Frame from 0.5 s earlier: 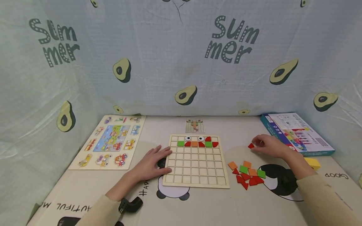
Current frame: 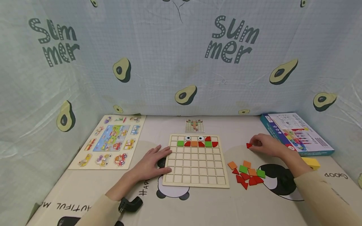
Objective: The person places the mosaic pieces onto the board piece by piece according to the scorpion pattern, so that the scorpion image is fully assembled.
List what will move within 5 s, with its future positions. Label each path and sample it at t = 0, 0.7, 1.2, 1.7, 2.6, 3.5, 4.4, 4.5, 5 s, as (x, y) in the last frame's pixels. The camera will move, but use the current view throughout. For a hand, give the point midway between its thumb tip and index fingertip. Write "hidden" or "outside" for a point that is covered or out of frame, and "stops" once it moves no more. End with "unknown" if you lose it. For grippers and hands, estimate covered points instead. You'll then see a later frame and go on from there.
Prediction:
red quarter-circle mosaic piece: (249, 146) (247, 145) (235, 141) (211, 135) (187, 133) (181, 135) stops
right hand: (247, 147) (243, 147) (231, 143) (207, 138) (184, 136) (177, 139) stops

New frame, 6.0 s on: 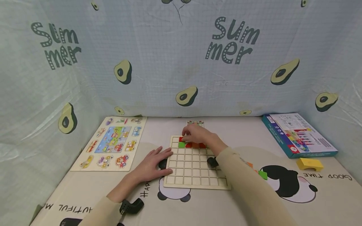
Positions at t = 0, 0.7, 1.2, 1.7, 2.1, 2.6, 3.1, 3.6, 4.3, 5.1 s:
red quarter-circle mosaic piece: hidden hidden (247, 178) (247, 178) (247, 178) (247, 178) (246, 177) (246, 171) (246, 167) (248, 169)
green square mosaic piece: hidden hidden (245, 171) (245, 171) (245, 171) (245, 171) (245, 171) (249, 167) (250, 164) (246, 160)
right hand: (180, 139) (192, 141) (209, 143) (226, 149) (231, 161) (236, 170) (241, 177) (241, 172) stops

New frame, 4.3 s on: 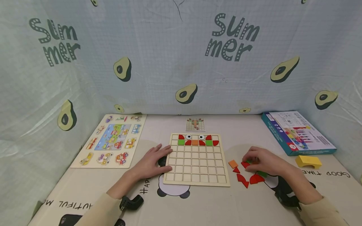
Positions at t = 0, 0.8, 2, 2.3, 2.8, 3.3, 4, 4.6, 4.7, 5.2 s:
red quarter-circle mosaic piece: (245, 164) (247, 166) (247, 161) (245, 150) (226, 141) (202, 138) (184, 142) (177, 143) stops
right hand: (240, 166) (242, 167) (244, 162) (242, 151) (223, 142) (199, 140) (182, 143) (175, 142) (174, 141) (176, 143)

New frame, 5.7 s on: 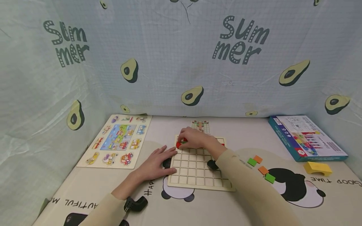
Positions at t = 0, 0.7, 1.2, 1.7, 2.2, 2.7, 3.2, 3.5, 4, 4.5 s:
right hand: (177, 146) (176, 145) (177, 145) (182, 141) (180, 142) (175, 145) (175, 145) (175, 145) (180, 141) (191, 144)

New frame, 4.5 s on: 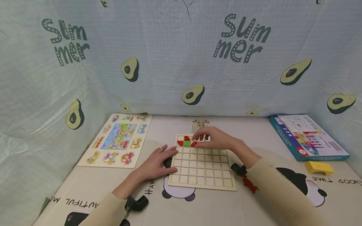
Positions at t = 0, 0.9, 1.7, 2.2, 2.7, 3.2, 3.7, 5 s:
green square mosaic piece: (254, 161) (254, 161) (254, 161) (254, 161) (254, 161) (253, 161) (246, 157) (200, 147)
right hand: (192, 143) (224, 145) (249, 152) (251, 159) (249, 162) (249, 163) (243, 159) (196, 148)

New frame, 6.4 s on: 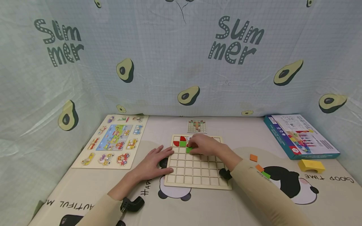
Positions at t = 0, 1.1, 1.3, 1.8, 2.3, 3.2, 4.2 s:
orange square mosaic piece: (235, 167) (235, 167) (235, 167) (235, 167) (234, 166) (235, 163) (211, 148)
right hand: (187, 151) (210, 145) (218, 146) (227, 157) (229, 165) (231, 164) (207, 150)

